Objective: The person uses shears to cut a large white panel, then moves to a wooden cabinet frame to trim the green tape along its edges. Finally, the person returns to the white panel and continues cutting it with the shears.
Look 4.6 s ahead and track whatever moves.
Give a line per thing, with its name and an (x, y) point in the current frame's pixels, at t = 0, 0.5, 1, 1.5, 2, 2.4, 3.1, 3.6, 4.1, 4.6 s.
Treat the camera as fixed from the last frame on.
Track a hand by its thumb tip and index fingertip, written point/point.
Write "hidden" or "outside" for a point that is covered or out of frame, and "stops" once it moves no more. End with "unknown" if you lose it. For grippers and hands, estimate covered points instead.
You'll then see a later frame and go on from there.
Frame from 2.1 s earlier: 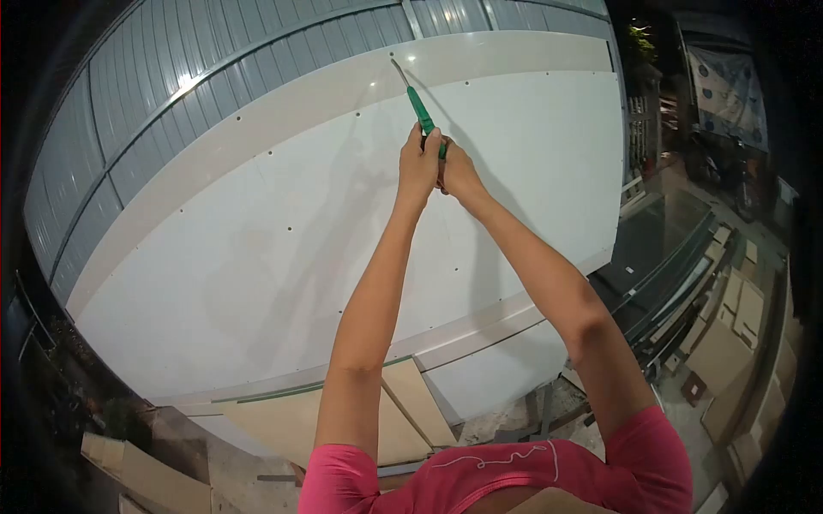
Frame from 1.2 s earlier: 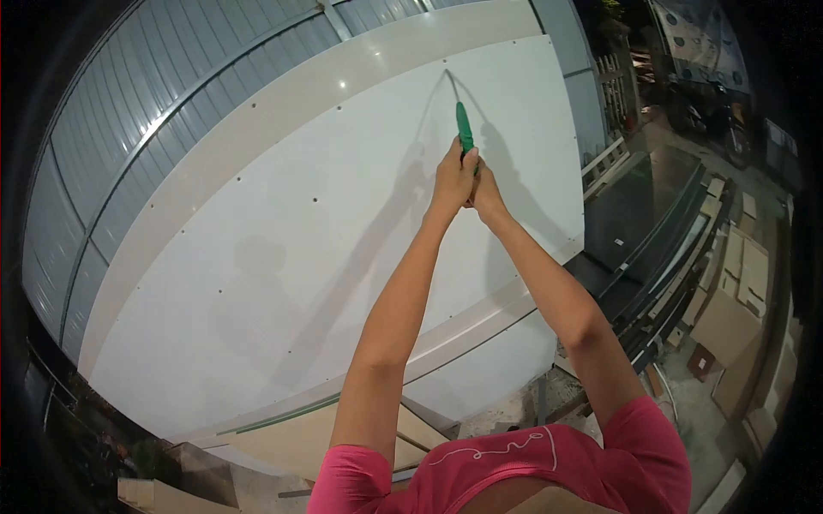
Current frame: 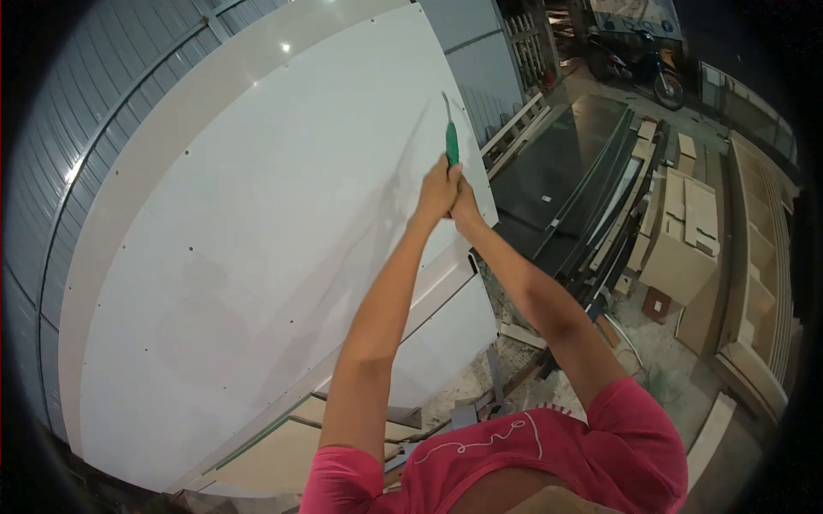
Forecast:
green-handled tool with long metal tip: (451, 140) (467, 164) (438, 307) (338, 347) (397, 356) (397, 346) (439, 301) (298, 302) (225, 308) (179, 378)
left hand: (459, 166)/(452, 158) (475, 183)/(467, 182) (452, 322)/(441, 314) (351, 354)/(351, 348) (407, 364)/(409, 362) (407, 354)/(410, 354) (451, 316)/(443, 312) (315, 320)/(301, 310) (235, 331)/(233, 318) (188, 387)/(191, 378)
right hand: (447, 172)/(441, 175) (458, 191)/(456, 196) (451, 323)/(448, 326) (369, 359)/(355, 341) (422, 375)/(414, 354) (419, 367)/(416, 347) (439, 338)/(442, 320) (319, 325)/(316, 306) (253, 328)/(249, 309) (208, 387)/(196, 375)

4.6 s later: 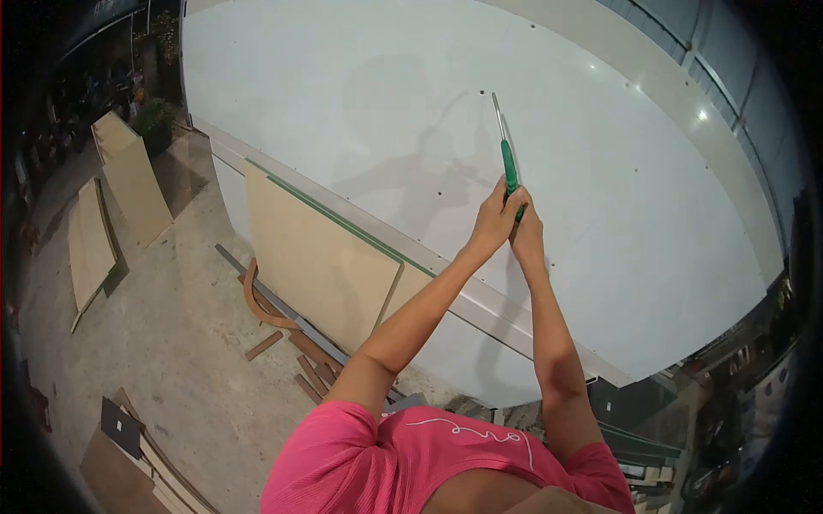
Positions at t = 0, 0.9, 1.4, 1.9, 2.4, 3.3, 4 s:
green-handled tool with long metal tip: (509, 166) (454, 248) (448, 252) (419, 277) (425, 293) (330, 360) (249, 244)
left hand: (519, 190)/(517, 186) (462, 267)/(459, 257) (451, 268)/(449, 261) (425, 293)/(423, 291) (433, 308)/(432, 311) (335, 377)/(331, 376) (243, 256)/(245, 253)
right hand: (512, 211)/(516, 190) (457, 273)/(461, 262) (445, 283)/(449, 276) (417, 305)/(421, 303) (420, 322)/(424, 320) (325, 390)/(329, 384) (236, 265)/(246, 262)

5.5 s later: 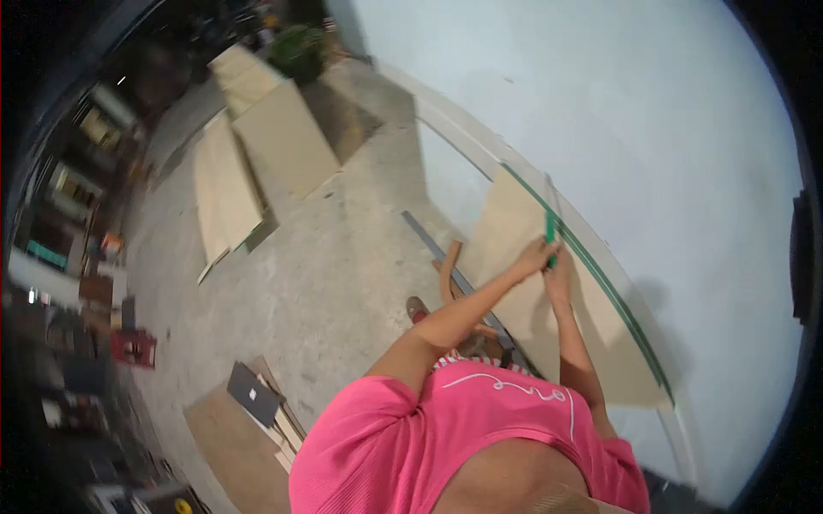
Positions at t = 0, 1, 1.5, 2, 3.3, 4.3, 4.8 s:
green-handled tool with long metal tip: (550, 229) (350, 227) (291, 189) (293, 114) (264, 66) (247, 86) (266, 70)
left hand: (556, 244)/(551, 248) (361, 227)/(364, 228) (297, 185)/(296, 188) (299, 105)/(293, 111) (271, 57)/(268, 65) (249, 80)/(255, 83) (267, 59)/(269, 67)
right hand: (543, 259)/(551, 245) (368, 250)/(364, 235) (308, 209)/(303, 189) (303, 128)/(300, 117) (276, 62)/(270, 65) (258, 80)/(259, 84) (276, 63)/(269, 70)

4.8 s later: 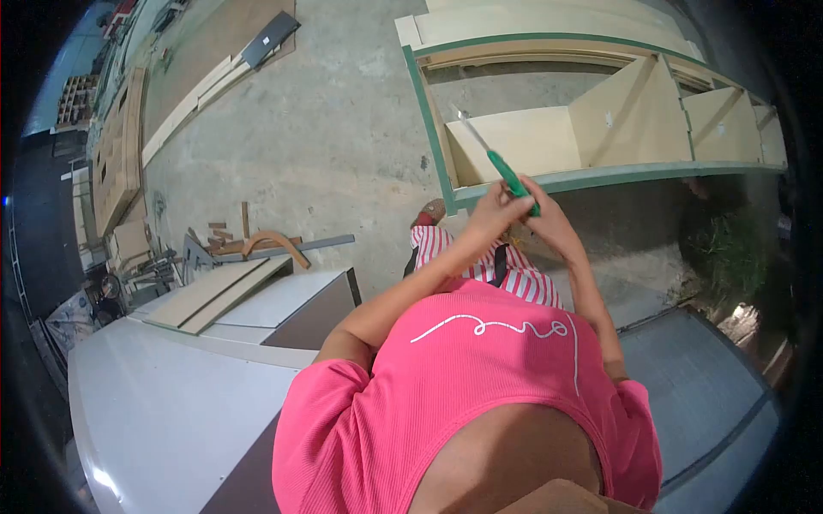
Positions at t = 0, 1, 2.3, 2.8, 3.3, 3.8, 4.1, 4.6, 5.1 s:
green-handled tool with long metal tip: (505, 172) (533, 221) (697, 99) (715, 128) (735, 181) (740, 186) (743, 184) (757, 157) (770, 147)
left hand: (526, 195)/(517, 185) (546, 235)/(545, 236) (699, 100)/(700, 112) (728, 145)/(717, 139) (750, 197)/(741, 194) (745, 191)/(740, 200) (744, 186)/(740, 196) (767, 175)/(755, 163) (775, 159)/(767, 150)
right hand: (518, 211)/(518, 178) (551, 260)/(546, 234) (699, 123)/(699, 112) (711, 164)/(712, 147) (738, 215)/(734, 195) (750, 209)/(742, 198) (753, 207)/(746, 202) (761, 195)/(752, 171) (768, 163)/(763, 156)

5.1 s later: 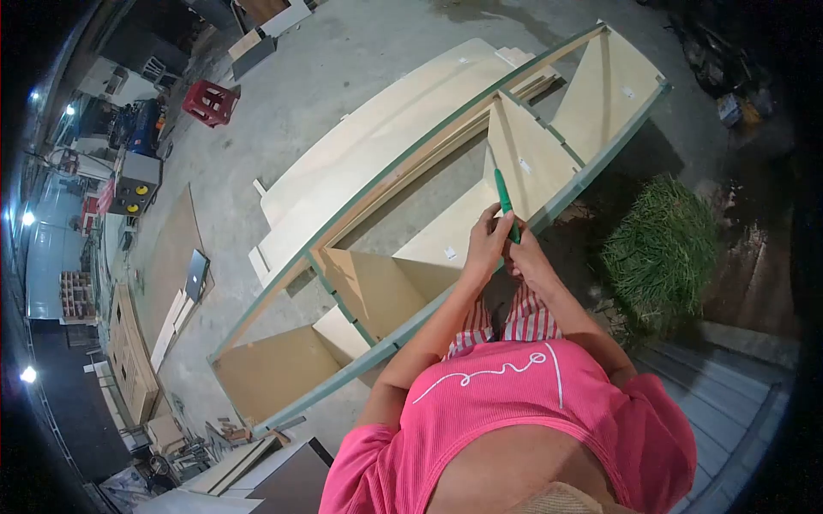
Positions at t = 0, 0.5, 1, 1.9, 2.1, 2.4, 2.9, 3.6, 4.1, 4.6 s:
green-handled tool with long metal tip: (503, 194) (525, 120) (536, 118) (632, 174) (628, 179) (615, 180) (629, 133) (627, 41) (622, 40) (657, 74)
left hand: (510, 213)/(501, 206) (525, 128)/(535, 137) (542, 125)/(551, 131) (646, 182)/(642, 185) (642, 188)/(637, 190) (640, 192)/(623, 175) (649, 156)/(627, 136) (626, 57)/(619, 53) (625, 59)/(621, 57) (657, 80)/(651, 84)
right hand: (499, 238)/(503, 221) (534, 149)/(535, 132) (552, 149)/(547, 136) (656, 192)/(642, 180) (652, 200)/(640, 185) (634, 218)/(627, 189) (636, 172)/(628, 147) (617, 42)/(615, 45) (609, 44)/(609, 47) (643, 73)/(642, 80)

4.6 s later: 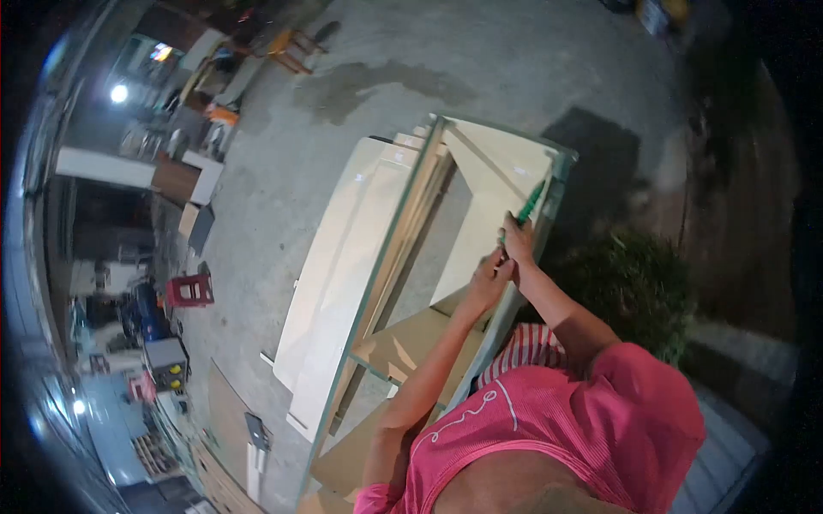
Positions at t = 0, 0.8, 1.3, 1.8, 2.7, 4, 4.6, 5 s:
green-handled tool with long metal tip: (529, 206) (505, 199) (497, 199) (517, 193) (584, 235) (451, 165) (421, 231) (375, 332)
left hand: (515, 262)/(514, 255) (506, 275)/(494, 253) (506, 274)/(495, 263) (538, 286)/(527, 268) (592, 324)/(585, 309) (518, 261)/(494, 236) (432, 277)/(404, 275) (394, 346)/(393, 330)
right hand: (506, 215)/(513, 213) (488, 206)/(489, 217) (480, 215)/(483, 225) (511, 216)/(517, 221) (576, 248)/(579, 251) (451, 184)/(456, 184) (428, 250)/(432, 252) (399, 348)/(397, 340)

